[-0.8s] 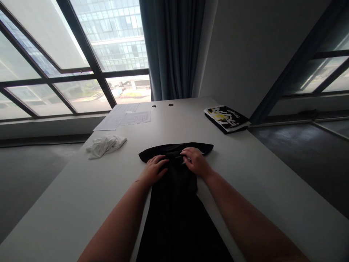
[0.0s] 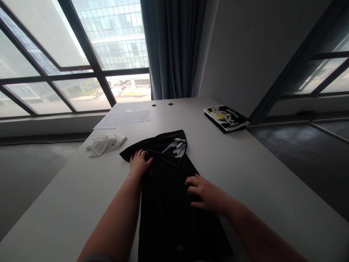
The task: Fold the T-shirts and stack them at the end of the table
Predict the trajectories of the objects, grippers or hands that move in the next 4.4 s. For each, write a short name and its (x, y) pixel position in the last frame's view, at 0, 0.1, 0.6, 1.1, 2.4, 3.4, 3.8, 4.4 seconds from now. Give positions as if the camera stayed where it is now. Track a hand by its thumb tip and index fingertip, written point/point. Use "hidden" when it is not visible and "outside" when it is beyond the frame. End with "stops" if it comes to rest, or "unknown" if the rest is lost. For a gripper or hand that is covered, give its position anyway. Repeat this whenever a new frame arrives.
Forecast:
black Nike T-shirt: (170, 195) (173, 189) (169, 176) (166, 167) (167, 189) (180, 197) (180, 192) (179, 194)
left hand: (152, 158)/(148, 154) (150, 157)/(146, 153) (149, 160)/(149, 154) (149, 164)/(147, 158) (147, 180)/(149, 170) (159, 191)/(156, 190) (156, 161)/(154, 155) (140, 160)/(143, 151)
right hand: (192, 204)/(189, 199) (199, 186)/(200, 184) (195, 196)/(186, 188) (216, 172)/(215, 165) (192, 187)/(189, 174) (221, 156)/(215, 149) (206, 161)/(205, 154) (219, 155)/(221, 148)

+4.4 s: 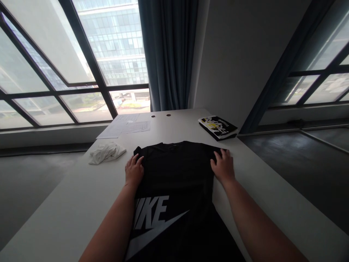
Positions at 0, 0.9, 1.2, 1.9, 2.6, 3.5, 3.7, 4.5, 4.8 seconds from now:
black Nike T-shirt: (177, 198) (178, 196) (177, 195) (173, 193) stops
left hand: (141, 166)/(143, 157) (149, 168)/(147, 162) (149, 167)/(144, 160) (132, 165)/(134, 160) (143, 161)/(139, 151) (142, 161)/(138, 154) (147, 161)/(148, 150) (149, 168)/(151, 160) (144, 166)/(144, 162)
right hand: (212, 160)/(214, 153) (207, 161)/(208, 158) (174, 158)/(175, 150) (170, 149)/(171, 144) (171, 149)/(171, 145) (173, 149)/(172, 145) (173, 149)/(172, 145) (169, 150)/(166, 147) (162, 149)/(161, 147)

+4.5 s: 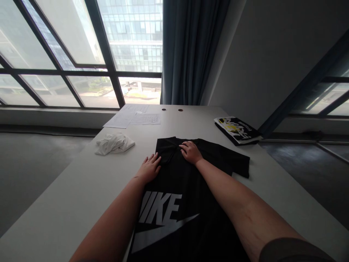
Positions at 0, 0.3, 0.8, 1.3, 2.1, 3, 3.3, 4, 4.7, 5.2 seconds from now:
black Nike T-shirt: (184, 196) (185, 197) (185, 197) (185, 197) (186, 196) (189, 192) (191, 190) (189, 188) stops
left hand: (159, 167)/(162, 158) (154, 165)/(154, 160) (153, 163)/(156, 163) (165, 169)/(168, 166) (168, 170)/(167, 158) (176, 149)/(173, 142) (173, 144)/(168, 139) (175, 142)/(170, 136) (215, 159)/(212, 150) unknown
right hand: (182, 150)/(179, 146) (174, 148)/(173, 145) (174, 146)/(173, 147) (176, 151)/(172, 150) (193, 159)/(191, 152) (239, 167)/(239, 162) (239, 167)/(241, 162) (238, 164)/(239, 160) (242, 159)/(240, 153) (244, 159)/(243, 153)

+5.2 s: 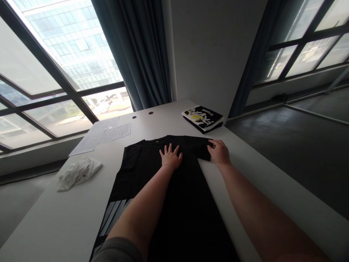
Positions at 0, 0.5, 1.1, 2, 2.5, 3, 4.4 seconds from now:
black Nike T-shirt: (164, 195) (163, 194) (163, 194) (165, 195) (161, 196) (162, 197) (154, 203)
right hand: (209, 146)/(208, 140) (205, 148)/(207, 143) (207, 141)/(208, 137) (183, 157)/(174, 145) (178, 165)/(175, 155) (192, 161)/(188, 153) (184, 181)/(180, 169)

